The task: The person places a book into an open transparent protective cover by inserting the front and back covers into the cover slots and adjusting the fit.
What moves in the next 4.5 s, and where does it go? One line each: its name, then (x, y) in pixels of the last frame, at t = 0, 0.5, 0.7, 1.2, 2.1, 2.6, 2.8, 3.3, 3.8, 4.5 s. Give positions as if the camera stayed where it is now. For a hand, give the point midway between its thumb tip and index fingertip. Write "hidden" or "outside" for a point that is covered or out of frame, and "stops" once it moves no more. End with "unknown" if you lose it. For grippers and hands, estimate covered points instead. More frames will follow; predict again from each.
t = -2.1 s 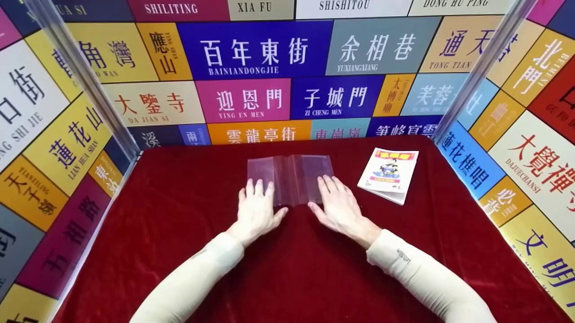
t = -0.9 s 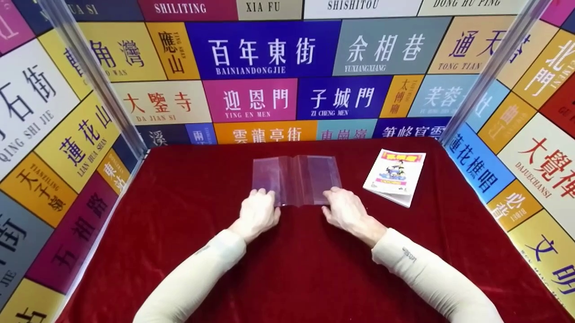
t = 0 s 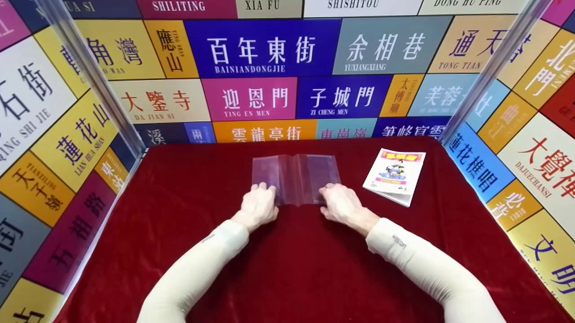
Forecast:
transparent plastic book cover: (296, 179) (296, 179) (296, 179) (297, 180) (300, 187) (302, 194) (302, 195) (302, 199) stops
left hand: (277, 197) (284, 193) (284, 192) (286, 193) (285, 203) (286, 210) (285, 214) (285, 220) (284, 221) (289, 214)
right hand: (330, 200) (321, 194) (321, 193) (320, 193) (327, 205) (329, 213) (330, 214) (333, 218) (333, 220) (337, 216)

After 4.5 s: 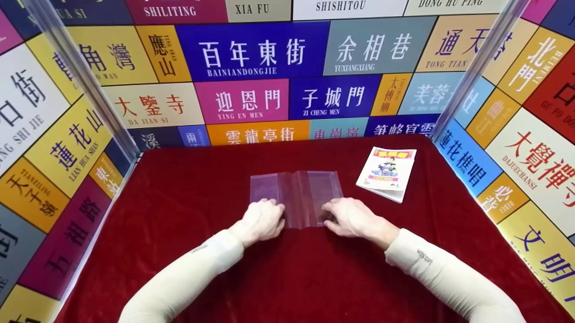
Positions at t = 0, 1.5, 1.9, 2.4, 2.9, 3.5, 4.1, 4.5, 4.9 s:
left hand: (284, 213) (309, 187) (316, 182) (325, 178) (329, 177) (337, 173) (355, 173) (362, 170) (369, 172)
right hand: (331, 214) (352, 196) (355, 190) (361, 183) (374, 175) (387, 168) (403, 165) (411, 168) (414, 171)

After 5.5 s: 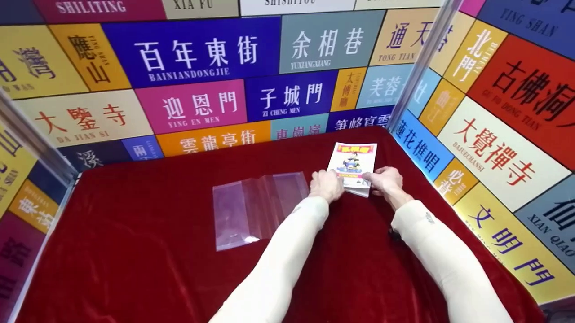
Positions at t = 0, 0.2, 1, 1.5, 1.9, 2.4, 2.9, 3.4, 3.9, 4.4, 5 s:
small white book with cartoon cover: (351, 166) (352, 167) (351, 167) (351, 167) (352, 169) (351, 169) (349, 166) (349, 167) (347, 167) (338, 168) (331, 169)
left hand: (342, 174) (343, 174) (342, 184) (347, 180) (341, 171) (344, 175) (341, 171) (338, 175) (336, 175) (328, 176) (322, 177)
right hand: (374, 172) (374, 172) (370, 172) (371, 171) (371, 174) (368, 175) (367, 172) (363, 168) (361, 166) (353, 164) (346, 165)

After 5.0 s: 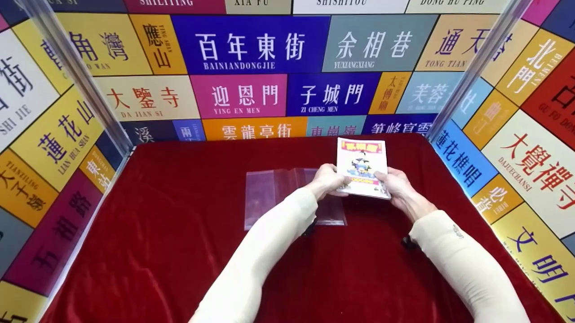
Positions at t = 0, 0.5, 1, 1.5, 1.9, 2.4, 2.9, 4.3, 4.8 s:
small white book with cartoon cover: (362, 167) (354, 169) (338, 170) (321, 173) (313, 177) (309, 183) (309, 187) (315, 196) (316, 195)
left hand: (353, 175) (345, 177) (331, 179) (308, 177) (297, 180) (293, 187) (293, 191) (297, 197) (298, 200)
right hand: (378, 167) (369, 168) (354, 169) (337, 171) (329, 175) (326, 180) (326, 185) (336, 197) (336, 191)

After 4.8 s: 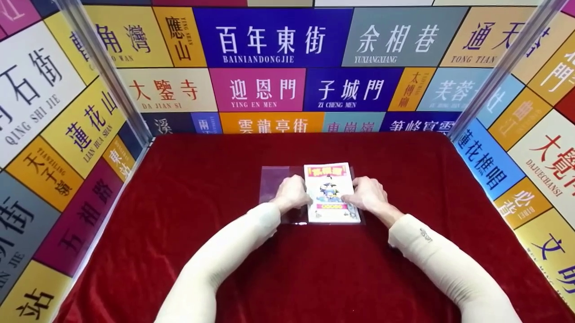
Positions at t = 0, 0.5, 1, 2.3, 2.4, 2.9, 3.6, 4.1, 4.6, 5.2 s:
left hand: (313, 195) (312, 197) (314, 196) (340, 196) (340, 192) (332, 172) (317, 162) (304, 166) (288, 175) (289, 189)
right hand: (352, 188) (352, 187) (351, 187) (351, 187) (349, 185) (339, 167) (317, 171) (302, 174) (301, 180) (306, 184)

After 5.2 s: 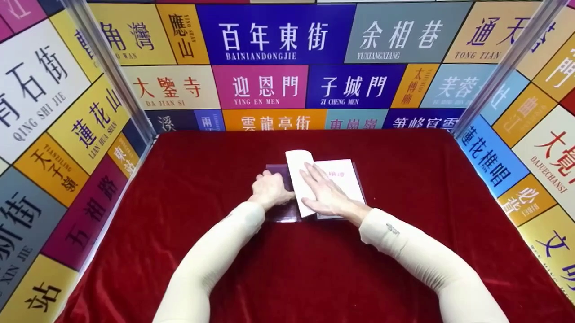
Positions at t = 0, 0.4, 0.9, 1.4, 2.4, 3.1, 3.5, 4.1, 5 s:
left hand: (292, 185) (294, 182) (295, 184) (293, 182) (293, 176) (289, 173) (295, 185) (295, 194) (294, 194)

